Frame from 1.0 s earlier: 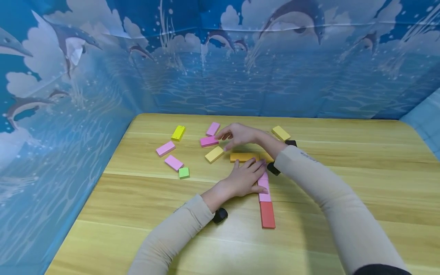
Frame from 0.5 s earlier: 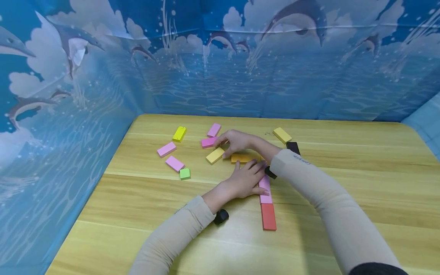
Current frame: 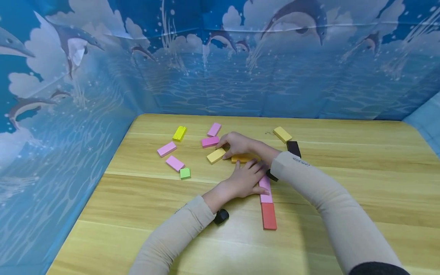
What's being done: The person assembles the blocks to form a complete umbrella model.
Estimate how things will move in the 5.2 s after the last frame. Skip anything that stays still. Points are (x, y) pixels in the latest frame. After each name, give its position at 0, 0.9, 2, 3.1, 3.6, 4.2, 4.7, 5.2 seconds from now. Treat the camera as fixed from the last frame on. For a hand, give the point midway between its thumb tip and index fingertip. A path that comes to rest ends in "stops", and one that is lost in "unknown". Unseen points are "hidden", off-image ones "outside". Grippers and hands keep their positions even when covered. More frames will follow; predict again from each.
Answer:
pale yellow block: (216, 155) (221, 153) (242, 142) (262, 130) (264, 126) stops
right hand: (226, 153) (231, 152) (253, 141) (272, 131) (274, 127) stops

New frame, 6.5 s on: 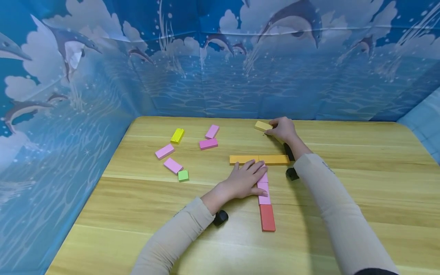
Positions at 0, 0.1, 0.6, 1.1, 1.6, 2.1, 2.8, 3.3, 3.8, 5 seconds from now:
left hand: (275, 180) (275, 180) (276, 178) (257, 171) (218, 163) (194, 167) (177, 157) (173, 148) stops
right hand: (274, 127) (274, 127) (280, 123) (279, 127) (274, 149) (269, 172) (264, 174) stops

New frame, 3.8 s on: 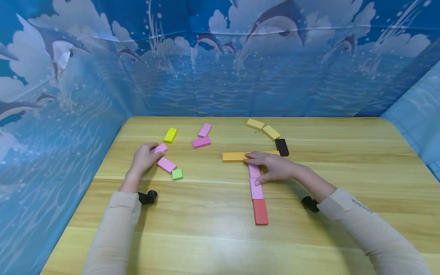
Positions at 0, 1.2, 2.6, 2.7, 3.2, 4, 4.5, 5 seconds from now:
light pink block: (159, 150) (158, 147) (179, 143) (182, 144) (198, 148) (213, 149) stops
left hand: (167, 147) (167, 146) (190, 144) (192, 145) (207, 150) (223, 152) stops

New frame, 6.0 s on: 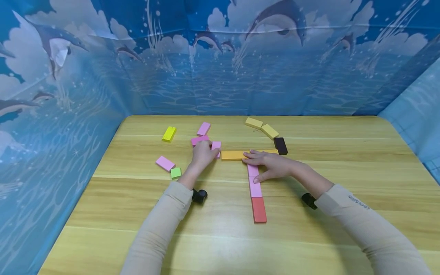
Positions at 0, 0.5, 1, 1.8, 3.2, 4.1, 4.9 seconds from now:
dark pink block: (200, 140) (200, 140) (200, 140) (200, 140) (213, 135) (224, 133) (223, 134)
left hand: (224, 150) (223, 148) (206, 139) (206, 140) (218, 136) (229, 134) (228, 137)

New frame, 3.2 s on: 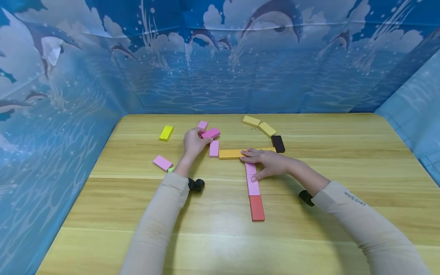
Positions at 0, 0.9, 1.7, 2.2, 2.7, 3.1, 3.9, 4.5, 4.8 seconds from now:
dark pink block: (210, 134) (221, 132) stops
left hand: (215, 135) (226, 133) (225, 135) (226, 136) (225, 134) (217, 128) (208, 130) stops

